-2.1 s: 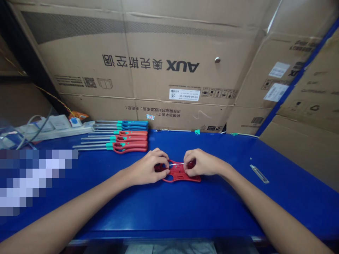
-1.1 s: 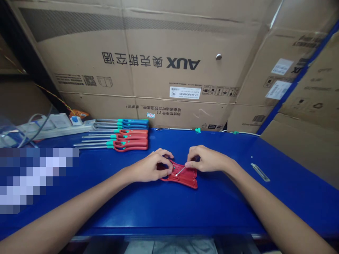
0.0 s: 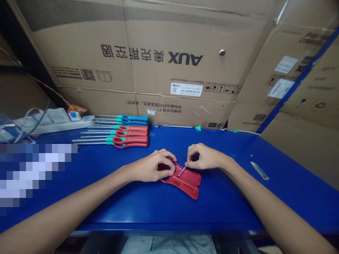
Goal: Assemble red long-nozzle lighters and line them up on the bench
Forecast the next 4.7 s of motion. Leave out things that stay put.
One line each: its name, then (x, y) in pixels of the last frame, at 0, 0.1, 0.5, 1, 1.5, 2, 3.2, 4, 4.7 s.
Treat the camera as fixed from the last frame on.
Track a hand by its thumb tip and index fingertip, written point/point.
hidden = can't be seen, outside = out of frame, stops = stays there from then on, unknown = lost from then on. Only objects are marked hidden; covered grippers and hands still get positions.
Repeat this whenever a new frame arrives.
red lighter shell half (plain): (184, 174) (184, 174) (186, 177) (186, 178) (185, 179) (186, 180) (186, 180) (186, 174) (190, 130)
small screwdriver: (185, 167) (185, 167) (186, 166) (185, 167) (185, 165) (185, 165) (184, 167) (186, 165) (196, 137)
left hand: (172, 173)/(171, 176) (172, 173)/(171, 176) (172, 175)/(172, 178) (172, 175)/(173, 179) (170, 175)/(173, 178) (169, 177)/(173, 179) (170, 177)/(174, 179) (173, 167)/(175, 164) (163, 146)/(164, 142)
right hand: (187, 165)/(190, 166) (186, 166)/(190, 166) (178, 174)/(190, 167) (178, 176)/(189, 168) (178, 177)/(187, 168) (178, 177)/(186, 167) (176, 176)/(186, 168) (179, 167)/(188, 165) (190, 142)/(194, 137)

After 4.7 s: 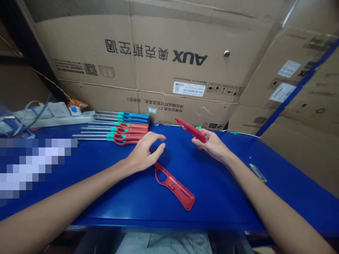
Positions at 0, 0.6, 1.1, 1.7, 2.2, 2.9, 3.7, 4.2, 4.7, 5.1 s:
red lighter shell half (slotted): (175, 187) (175, 187) (175, 187) (175, 187) (175, 187) (175, 187) (175, 187) (175, 187) (177, 188) (178, 166)
red lighter shell half (plain): (191, 130) (189, 124) (199, 115) (190, 119) (190, 119) (191, 117) (195, 117) (200, 118) (194, 119) (194, 116)
small screwdriver: (197, 137) (196, 131) (197, 127) stops
left hand: (164, 145)/(165, 141) (166, 150)/(168, 148) (167, 153)/(169, 150) (167, 154)/(169, 151) (167, 155)/(169, 152) (167, 155)/(169, 153) (167, 155)/(169, 153) (168, 156)/(169, 154) (170, 174)/(169, 166) (170, 162)/(163, 162)
right hand: (191, 142)/(195, 137) (196, 133)/(196, 134) (195, 135)/(198, 132) (196, 131)/(193, 134) (198, 129)/(194, 134) (198, 130)/(198, 132) (198, 129)/(198, 132) (198, 129)/(195, 133) (197, 130)/(197, 132) (194, 133)/(200, 132)

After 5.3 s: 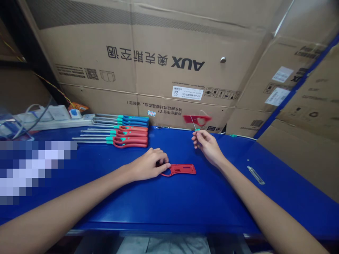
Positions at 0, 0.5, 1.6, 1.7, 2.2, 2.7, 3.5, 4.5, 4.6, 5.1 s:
red lighter shell half (plain): (197, 120) (200, 119) (204, 117) (204, 115) (215, 115) (209, 115) (201, 120) (168, 145) (168, 145) (170, 147)
small screwdriver: (195, 131) (201, 130) (205, 129) (206, 128) (207, 129) (207, 131) (206, 131) (197, 131) (197, 132) (188, 144)
left hand: (170, 165)/(167, 166) (170, 163)/(168, 163) (169, 162)/(168, 163) (169, 162)/(168, 163) (168, 160)/(168, 163) (166, 158)/(168, 163) (166, 159)/(168, 163) (167, 158)/(167, 163) (167, 159)/(167, 163) (164, 156)/(165, 150)
right hand: (196, 133)/(194, 135) (196, 132)/(199, 135) (199, 129)/(205, 132) (200, 130)/(207, 132) (204, 127)/(207, 130) (203, 129)/(204, 130) (200, 132)/(206, 133) (200, 128)/(197, 136) (199, 129)/(198, 137) (187, 146)/(186, 146)

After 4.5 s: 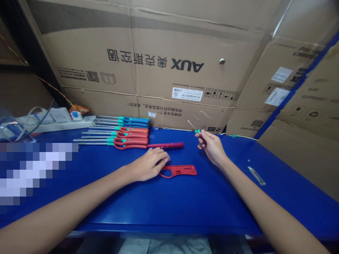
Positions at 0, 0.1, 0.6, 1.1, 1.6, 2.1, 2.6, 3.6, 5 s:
red lighter shell half (plain): (167, 145) (167, 145) (170, 148) (176, 155) (179, 161) stops
small screwdriver: (197, 132) (197, 133) (188, 144) (208, 138) (209, 140) (206, 140) (205, 140) (205, 141) (178, 134)
left hand: (167, 159)/(168, 164) (167, 160)/(167, 164) (165, 157)/(165, 151) (169, 171)/(174, 165) (169, 167)/(171, 168) (170, 168)/(171, 168) (169, 164)/(168, 167) (169, 166)/(169, 168) (164, 167)/(168, 166)
right hand: (200, 129)/(197, 137) (199, 130)/(198, 138) (187, 147)/(186, 147) (208, 141)/(205, 141) (210, 141)/(208, 140) (207, 141)/(204, 141) (205, 142)/(203, 141) (205, 143)/(204, 141) (179, 132)/(178, 133)

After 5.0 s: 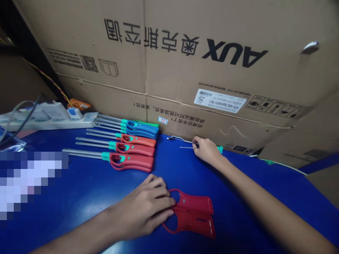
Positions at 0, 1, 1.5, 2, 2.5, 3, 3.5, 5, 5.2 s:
small screwdriver: (193, 147) (275, 162) (231, 195) (198, 249) (191, 250) (191, 249) (196, 248) (203, 146) (214, 171)
green plastic trigger: (269, 162) (277, 163) (220, 181) (182, 218) (179, 221) (179, 217) (180, 218) stops
metal nozzle tube with wired igniter: (188, 142) (188, 142) (188, 142) (188, 142) (188, 142) (188, 142) (188, 142) (195, 142) (189, 162)
left hand: (171, 213)/(178, 208) (173, 213)/(176, 218) (180, 219)/(180, 218) (176, 219)/(174, 219) (175, 220)/(176, 222) (173, 215)/(175, 217) (175, 215)/(174, 217) (177, 213)/(174, 209) (178, 196)/(179, 174)
right hand: (195, 145)/(193, 145) (272, 163)/(278, 166) (225, 192)/(221, 185) (196, 226)/(184, 227) (192, 229)/(183, 226) (191, 226)/(180, 225) (195, 225)/(180, 225) (200, 148)/(197, 146) (191, 169)/(188, 167)

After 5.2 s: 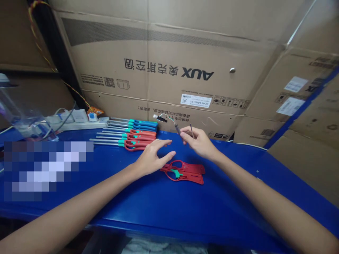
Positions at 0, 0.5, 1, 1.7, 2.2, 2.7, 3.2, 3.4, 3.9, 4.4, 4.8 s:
small screwdriver: (192, 133) (199, 141) (198, 153) (194, 153) (190, 153) stops
metal nozzle tube with wired igniter: (179, 131) (170, 139) (170, 143) (173, 151) (173, 157) (169, 161) (166, 160) (166, 161) (166, 162) (166, 164) (166, 165)
left hand: (174, 152)/(173, 143) (169, 148)/(170, 143) (165, 149)/(170, 145) (170, 155)/(170, 153) (173, 160)/(174, 157) (175, 163)/(175, 163) (172, 162)/(171, 162) (171, 162)/(170, 161) (171, 164)/(171, 163) (168, 166)/(170, 166) (167, 168)/(170, 167)
right hand: (179, 134)/(179, 136) (188, 143)/(191, 144) (200, 155)/(198, 157) (192, 155)/(191, 153) (189, 157)/(188, 157) (182, 166)/(179, 159) (186, 167)/(184, 162) (187, 166)/(189, 165) (187, 166)/(188, 168) (190, 169)/(186, 170) (191, 172)/(185, 172)

